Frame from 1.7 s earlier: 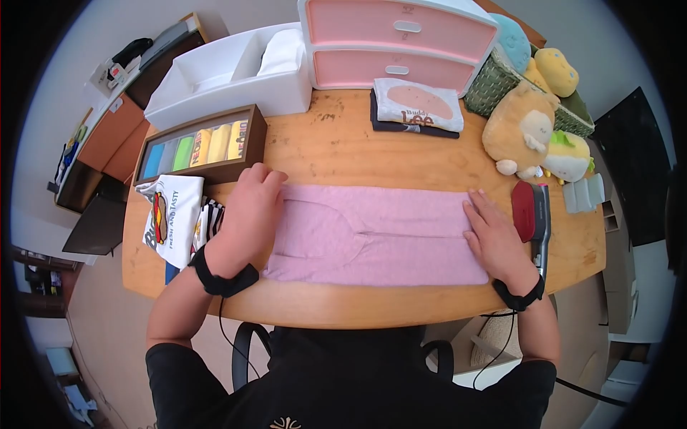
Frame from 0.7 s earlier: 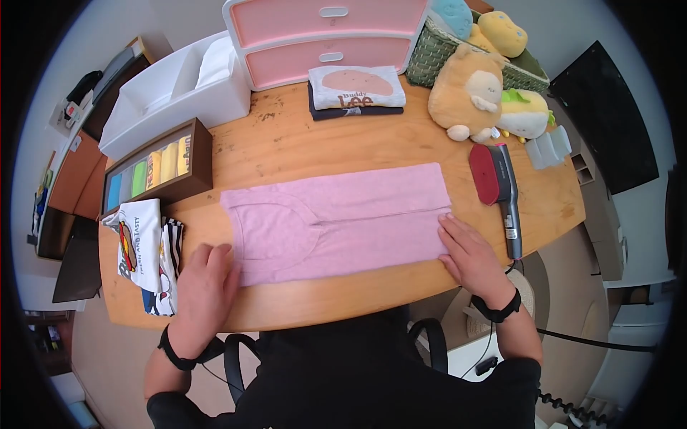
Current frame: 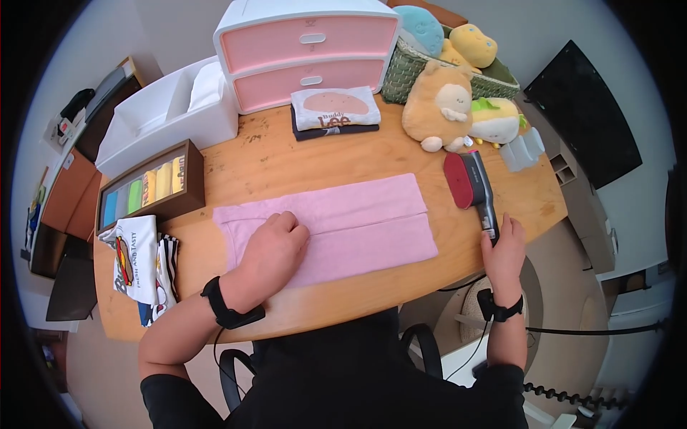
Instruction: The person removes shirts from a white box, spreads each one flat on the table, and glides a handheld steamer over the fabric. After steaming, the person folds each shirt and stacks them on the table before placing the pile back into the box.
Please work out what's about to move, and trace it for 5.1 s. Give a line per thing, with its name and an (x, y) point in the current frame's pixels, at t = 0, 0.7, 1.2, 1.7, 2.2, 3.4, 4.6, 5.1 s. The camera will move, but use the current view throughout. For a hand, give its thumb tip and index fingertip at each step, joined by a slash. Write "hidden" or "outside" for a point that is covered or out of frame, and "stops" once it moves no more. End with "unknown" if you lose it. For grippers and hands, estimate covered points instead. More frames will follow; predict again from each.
gray and red handheld steamer: (474, 190) (402, 225) (450, 227) (409, 260) (356, 221) (389, 216) (435, 220) (414, 194)
left hand: (302, 243)/(301, 238) (311, 257)/(311, 221) (309, 260)/(306, 223) (307, 273)/(305, 229) (310, 262)/(301, 214) (308, 254)/(298, 208) stops
right hand: (488, 234)/(505, 215) (438, 296)/(447, 248) (467, 293)/(481, 254) (447, 318)/(450, 279) (403, 291)/(402, 243) (429, 287)/(434, 240) (460, 289)/(471, 247) (446, 256)/(452, 213)

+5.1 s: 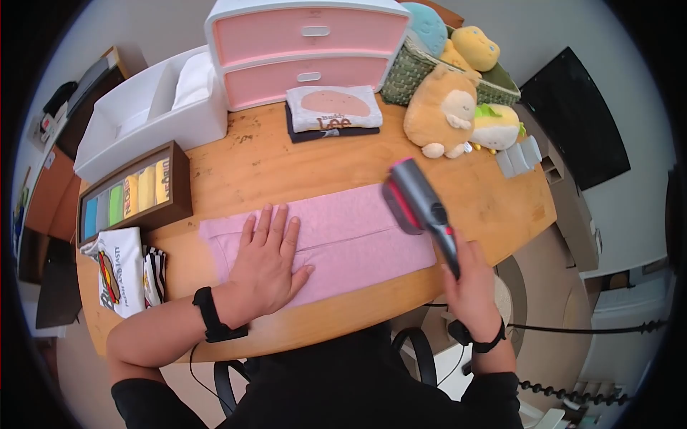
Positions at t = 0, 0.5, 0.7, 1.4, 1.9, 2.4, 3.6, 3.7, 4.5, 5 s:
gray and red handheld steamer: (419, 206) (315, 217) (297, 203) (251, 238) (239, 260) (248, 280) (328, 240) (329, 238) (421, 241) (370, 288)
left hand: (307, 268)/(290, 218) (260, 267)/(233, 224) (239, 267)/(214, 228) (213, 294)/(202, 263) (232, 325)/(229, 312) (227, 321)/(220, 318) (287, 275)/(284, 259) (296, 269)/(291, 255) (300, 257)/(299, 252) (299, 281)/(304, 238)
right hand: (448, 269)/(457, 227) (379, 273)/(365, 225) (364, 255)/(345, 208) (335, 276)/(299, 239) (323, 282)/(278, 250) (334, 302)/(288, 274) (370, 305)/(368, 253) (373, 306)/(368, 257) (442, 301)/(450, 260) (412, 338)/(411, 296)

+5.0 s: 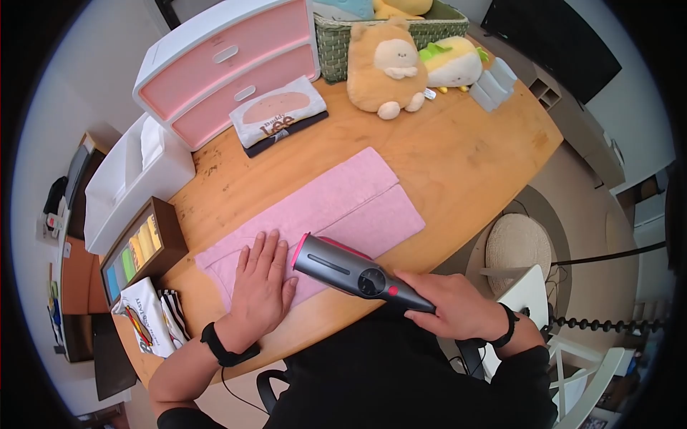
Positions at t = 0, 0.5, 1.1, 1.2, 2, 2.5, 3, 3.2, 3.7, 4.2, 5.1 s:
gray and red handheld steamer: (350, 273) (401, 242) (415, 191) (367, 191) (332, 203) (321, 193) (263, 210) (248, 211) (230, 240) (230, 268) (266, 221)
right hand: (412, 316)/(397, 271) (444, 301)/(441, 253) (448, 263)/(450, 215) (411, 262)/(409, 211) (385, 257)/(376, 209) (378, 252)/(369, 203) (316, 259)/(298, 214) (299, 251)/(279, 213) (280, 272)/(251, 238) (282, 297)/(252, 264) (314, 268)/(295, 230)

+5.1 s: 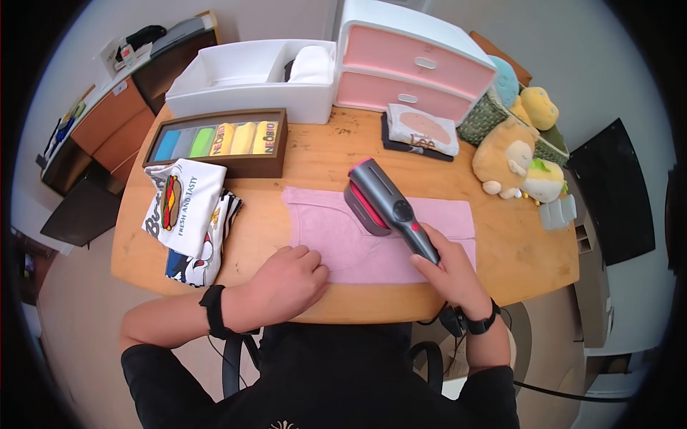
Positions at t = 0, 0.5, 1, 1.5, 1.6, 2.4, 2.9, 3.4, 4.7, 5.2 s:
pink T-shirt: (378, 240) (378, 240) (378, 240) (378, 240) (378, 240) (383, 253) (363, 251) (363, 249) (356, 231) (355, 232)
gray and red handheld steamer: (386, 204) (457, 229) (488, 220) (514, 236) (514, 237) (517, 232) stops
left hand: (320, 290)/(317, 278) (378, 261)/(380, 221) (376, 266)/(380, 219) (450, 214)/(448, 202) (456, 209)/(453, 200) (462, 216)/(467, 213) (416, 203)/(425, 202) (416, 202)/(412, 187) (406, 244)/(404, 238) (408, 243)/(403, 239)
right hand: (415, 261)/(416, 226) (466, 284)/(474, 256) (489, 272)/(498, 250) (526, 270)/(516, 269) (524, 270)/(514, 269) (460, 238)/(469, 232) (423, 238)/(432, 230) (426, 272)/(431, 251) (412, 256)/(422, 253) (417, 252)/(422, 249)

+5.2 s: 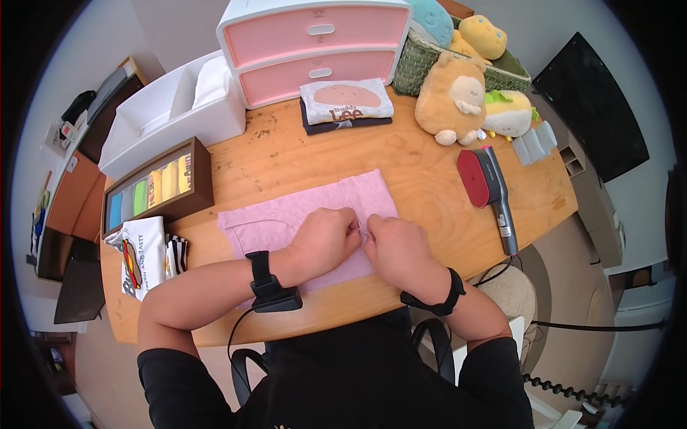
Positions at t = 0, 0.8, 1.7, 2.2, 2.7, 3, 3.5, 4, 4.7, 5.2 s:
pink T-shirt: (311, 230) (319, 241) (318, 240) (318, 241) (305, 239) (303, 241) (310, 244) (335, 227) (346, 232) (359, 228)
left hand: (355, 232)/(350, 228) (343, 193)/(334, 185) (339, 181)/(333, 184) (332, 180)/(331, 185) (244, 293)/(230, 290) (251, 299)/(233, 284) (254, 299)/(240, 299) (337, 287)/(343, 264) (299, 224)/(289, 204) (320, 228)/(314, 212)
right hand: (369, 238)/(375, 234) (373, 277)/(382, 258) (382, 253)/(376, 225) (353, 243)/(345, 189) (322, 232)/(308, 194) (235, 216)/(219, 214) (235, 217)/(224, 220) (325, 179)/(313, 185) (388, 218)/(385, 190) (403, 240)/(405, 229)

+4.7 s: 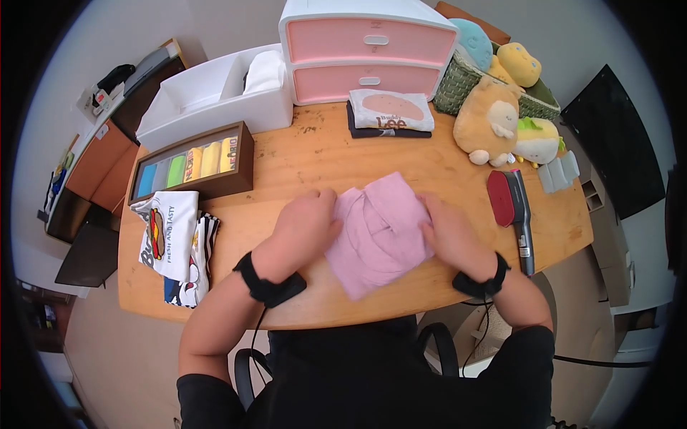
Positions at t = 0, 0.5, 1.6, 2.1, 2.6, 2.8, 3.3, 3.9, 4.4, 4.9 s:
pink T-shirt: (379, 234) (394, 231) (395, 232) (400, 232) (407, 205) (405, 202) (405, 205) (410, 207) (408, 206) (407, 212)
left hand: (336, 219)/(330, 199) (357, 225)/(353, 210) (398, 224)/(409, 198) (347, 278)/(358, 257) (378, 179)/(376, 172) (373, 172)/(363, 163) (364, 211)/(357, 213) (371, 174)/(362, 174) (384, 184)/(377, 176) (380, 191)/(368, 185)
right hand: (421, 225)/(421, 198) (433, 247)/(436, 236) (418, 235)/(419, 195) (418, 302)/(419, 276) (445, 209)/(441, 207) (449, 197)/(448, 196) (440, 230)/(444, 233) (453, 192)/(457, 192) (439, 195)/(442, 189) (439, 197)/(446, 195)

